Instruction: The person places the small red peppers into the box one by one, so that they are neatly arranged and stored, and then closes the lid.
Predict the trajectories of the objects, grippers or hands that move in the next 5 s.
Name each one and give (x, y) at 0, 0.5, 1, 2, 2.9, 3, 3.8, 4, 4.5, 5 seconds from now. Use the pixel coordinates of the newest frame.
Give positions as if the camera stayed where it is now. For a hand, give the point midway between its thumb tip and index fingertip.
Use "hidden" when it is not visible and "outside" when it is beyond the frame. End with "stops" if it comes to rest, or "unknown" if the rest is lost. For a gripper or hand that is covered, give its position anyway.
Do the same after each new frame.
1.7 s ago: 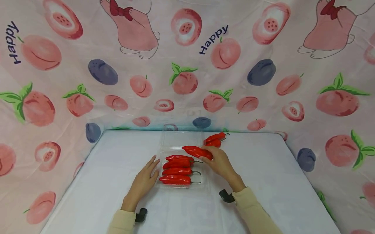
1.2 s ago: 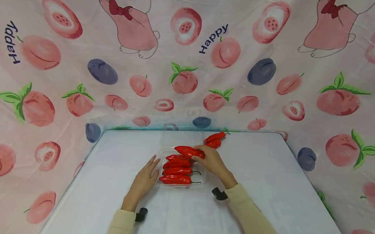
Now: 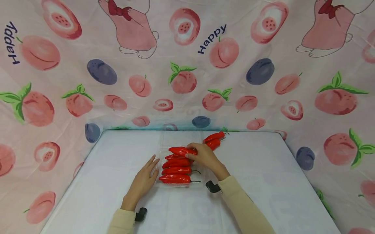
right hand: (187, 153) (186, 151) (184, 152) (185, 147) (188, 142) (189, 142) (204, 143) (207, 143) (211, 143) (214, 143)

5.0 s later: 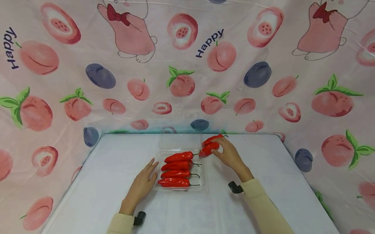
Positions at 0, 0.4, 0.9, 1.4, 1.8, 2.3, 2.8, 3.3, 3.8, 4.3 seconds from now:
small red pepper: (209, 148) (209, 148) (209, 147) (208, 147) (208, 148) (208, 150) (209, 152) (211, 154) (213, 154) (216, 156)
right hand: (212, 146) (212, 145) (211, 145) (208, 147) (208, 148) (211, 151) (213, 153) (216, 155) (218, 155) (220, 156)

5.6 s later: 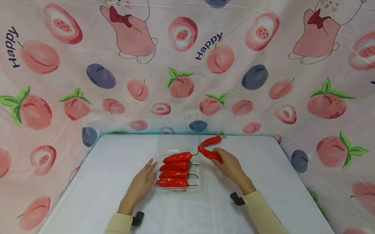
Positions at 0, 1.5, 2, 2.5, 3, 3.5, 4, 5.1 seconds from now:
small red pepper: (210, 154) (195, 160) (188, 163) (181, 167) (177, 170) stops
right hand: (213, 157) (198, 162) (190, 163) (183, 166) (180, 168) (178, 169) (178, 170) (182, 168)

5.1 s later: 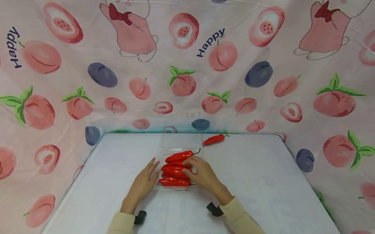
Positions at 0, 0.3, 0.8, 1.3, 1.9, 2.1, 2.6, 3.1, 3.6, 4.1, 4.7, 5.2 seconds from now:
right hand: (184, 168) (186, 167) (192, 165) (199, 161) (209, 155) (212, 153) (216, 145) (218, 138) (217, 135) (215, 136) (215, 138) (216, 140)

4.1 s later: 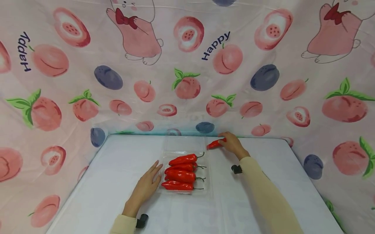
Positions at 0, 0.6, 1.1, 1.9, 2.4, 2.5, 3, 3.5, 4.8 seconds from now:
small red pepper: (217, 143) (217, 144) (218, 145) (220, 146) (221, 145) (220, 145) (220, 145) (219, 147) (210, 155)
right hand: (219, 139) (219, 141) (221, 143) (223, 145) (224, 145) (224, 145) (223, 146) (222, 147) (213, 154)

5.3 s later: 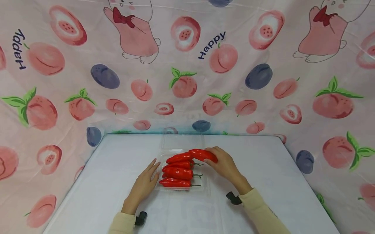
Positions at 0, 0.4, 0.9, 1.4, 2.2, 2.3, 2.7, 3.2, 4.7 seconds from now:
small red pepper: (203, 155) (199, 158) (195, 162) (188, 167) (179, 174) (178, 175) (176, 178) stops
right hand: (205, 155) (202, 158) (196, 163) (190, 166) (181, 174) (181, 175) (178, 178) (177, 179) (197, 154)

